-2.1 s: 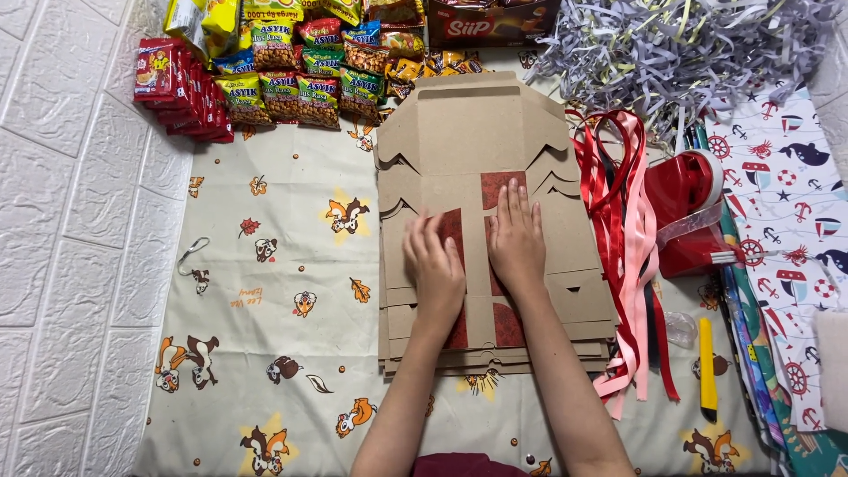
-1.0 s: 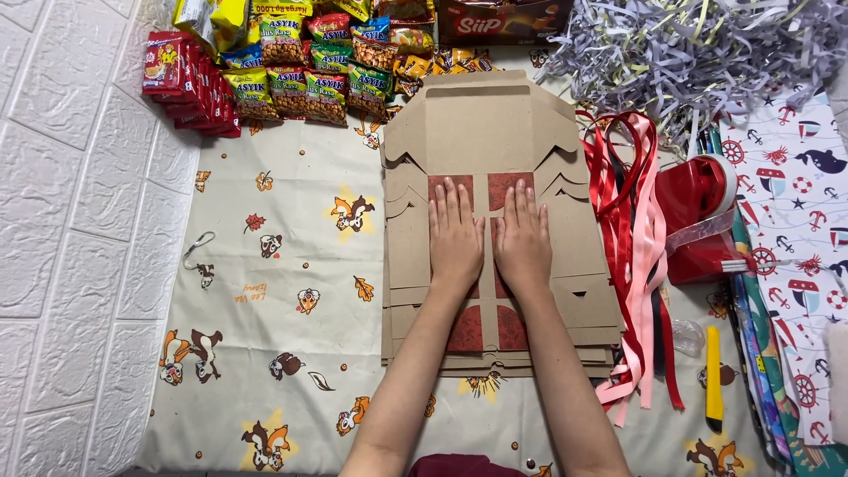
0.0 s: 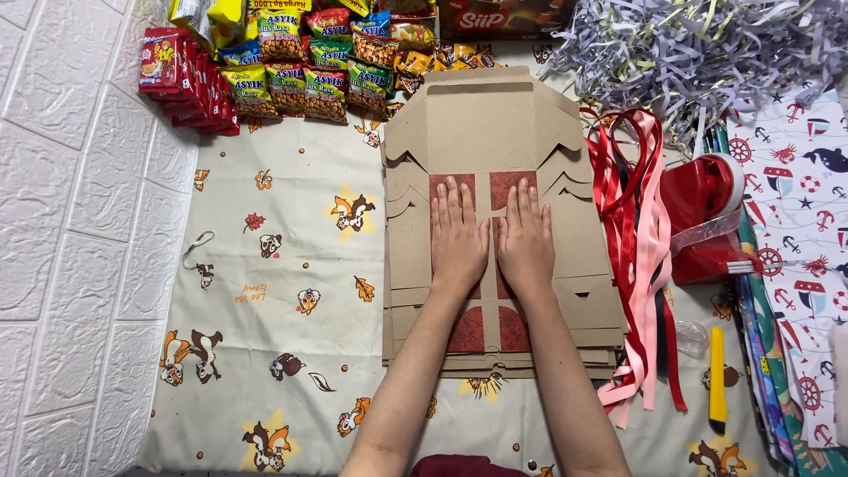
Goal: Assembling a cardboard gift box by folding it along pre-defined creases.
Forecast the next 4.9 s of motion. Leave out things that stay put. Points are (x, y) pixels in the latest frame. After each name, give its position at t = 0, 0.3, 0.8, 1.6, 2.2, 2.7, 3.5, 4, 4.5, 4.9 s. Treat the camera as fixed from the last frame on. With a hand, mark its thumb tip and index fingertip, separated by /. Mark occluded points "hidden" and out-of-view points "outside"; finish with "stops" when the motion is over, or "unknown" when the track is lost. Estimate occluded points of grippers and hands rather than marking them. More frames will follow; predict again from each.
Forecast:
cardboard gift box with red patterned flaps: (484, 215) (484, 214) (483, 215) (483, 216) (482, 217) (483, 239) stops
left hand: (488, 220)/(465, 186) (488, 220)/(463, 187) (487, 220)/(460, 186) (486, 221)/(445, 188) (486, 222)/(444, 185) (487, 244)/(461, 205) (494, 239)/(492, 203) stops

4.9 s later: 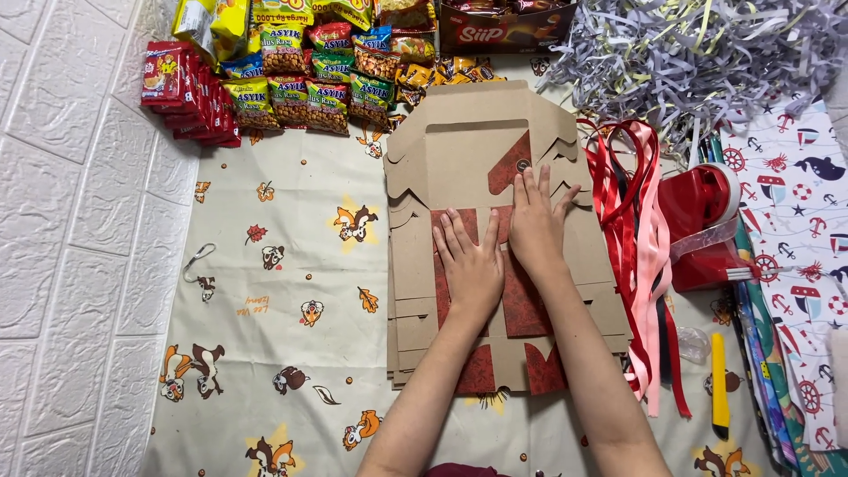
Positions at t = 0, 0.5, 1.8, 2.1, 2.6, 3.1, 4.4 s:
left hand: (497, 241)/(495, 210) (496, 242)/(494, 211) (495, 241)/(489, 208) (495, 239)/(489, 208) (492, 242)/(469, 206) (471, 243)/(460, 210) (472, 221)/(460, 187)
right hand: (520, 211)/(517, 176) (506, 168)/(519, 147) (500, 207)/(514, 176) (500, 207)/(514, 176) (500, 207)/(515, 175) (477, 213)/(517, 177) (479, 212)/(515, 177)

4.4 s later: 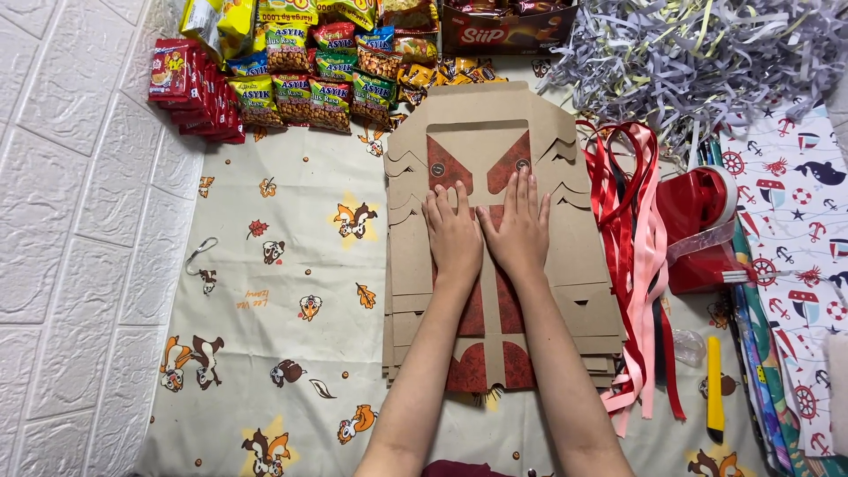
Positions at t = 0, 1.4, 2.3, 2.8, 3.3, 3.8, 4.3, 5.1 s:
left hand: (471, 217)/(459, 183) (492, 198)/(476, 175) (497, 219)/(483, 186) (483, 211)/(494, 182) (485, 214)/(491, 182) (479, 213)/(475, 193) (470, 211)/(466, 190) (475, 167)/(468, 140)
right hand: (478, 209)/(513, 174) (445, 205)/(445, 177) (438, 170)/(432, 158) (504, 163)/(483, 112) (505, 168)/(479, 136) (498, 176)/(482, 139) stops

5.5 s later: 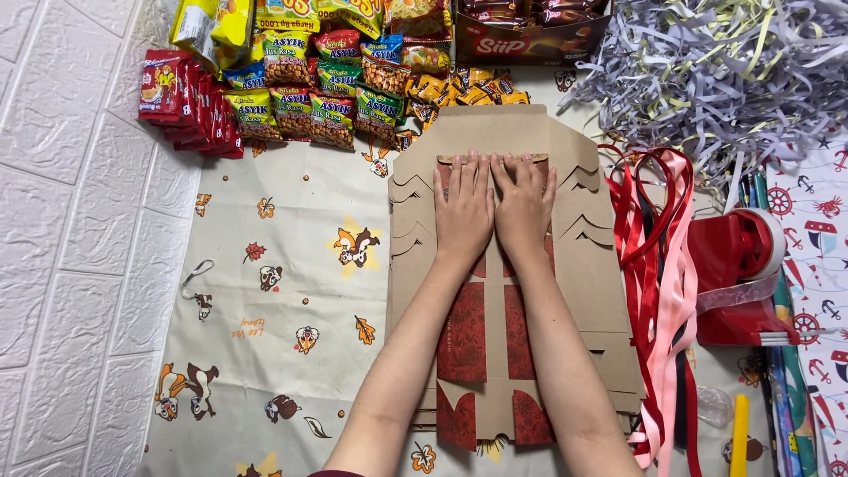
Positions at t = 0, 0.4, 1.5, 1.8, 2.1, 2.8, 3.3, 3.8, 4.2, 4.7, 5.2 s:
right hand: (489, 192)/(490, 159) (488, 192)/(494, 157) (493, 192)/(492, 149) (487, 190)/(488, 157) (487, 191)/(486, 156) (489, 191)/(492, 158) (507, 196)/(534, 166) (502, 214)/(530, 184) (500, 222)/(530, 191) (501, 237)/(529, 203) (498, 253)/(525, 222)

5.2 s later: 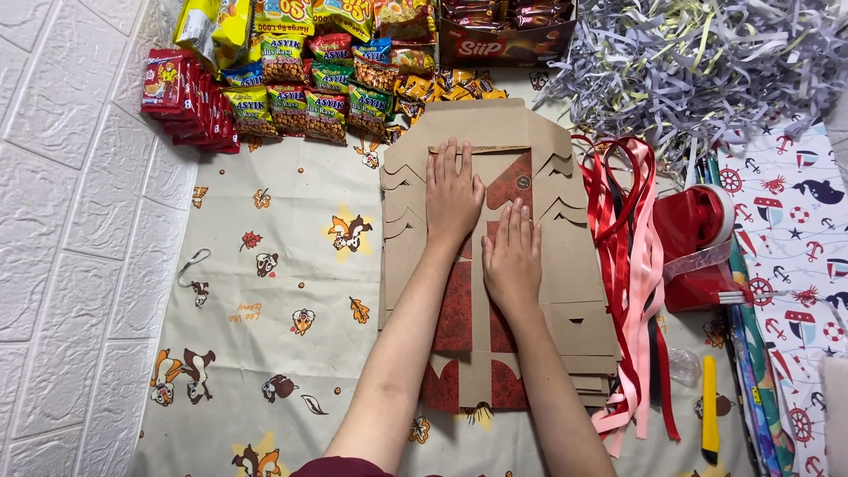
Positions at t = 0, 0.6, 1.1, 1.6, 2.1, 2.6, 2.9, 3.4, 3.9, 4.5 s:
cardboard gift box with red patterned flaps: (478, 262) (479, 260) (474, 257) (476, 245) (480, 220) stops
left hand: (476, 178)/(466, 144) (480, 178)/(442, 150) (472, 195)/(444, 178) (460, 213)/(442, 192) (470, 229)/(452, 196) (469, 229)/(452, 196) (468, 228)/(452, 197) (468, 227)/(452, 196) (465, 227)/(454, 196) (415, 218)/(426, 197)
right hand: (484, 238)/(507, 209) (487, 234)/(510, 205) (486, 234)/(509, 204) (488, 219)/(509, 191) (487, 192)/(508, 163) (485, 219)/(505, 189) (482, 244)/(502, 212) (484, 267)/(500, 236) (485, 266)/(500, 235) (473, 290)/(455, 272)

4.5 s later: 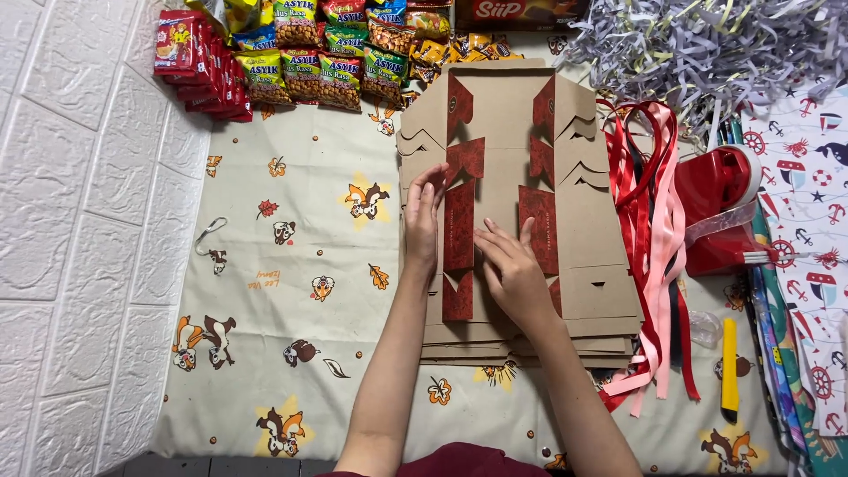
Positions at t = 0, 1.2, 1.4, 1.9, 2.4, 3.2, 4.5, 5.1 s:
left hand: (430, 183)/(440, 163) (427, 213)/(422, 185) (436, 221)/(434, 194) (445, 220)/(445, 187) (442, 228)/(448, 202) (461, 237)/(466, 200) (461, 228)/(454, 199) (463, 230)/(440, 193)
right hand: (488, 256)/(470, 238) (456, 303)/(460, 280) (464, 288)/(463, 265) (469, 281)/(461, 258) (474, 277)/(465, 256) (477, 270)/(474, 253) (554, 228)/(552, 213) (574, 243)/(582, 193)

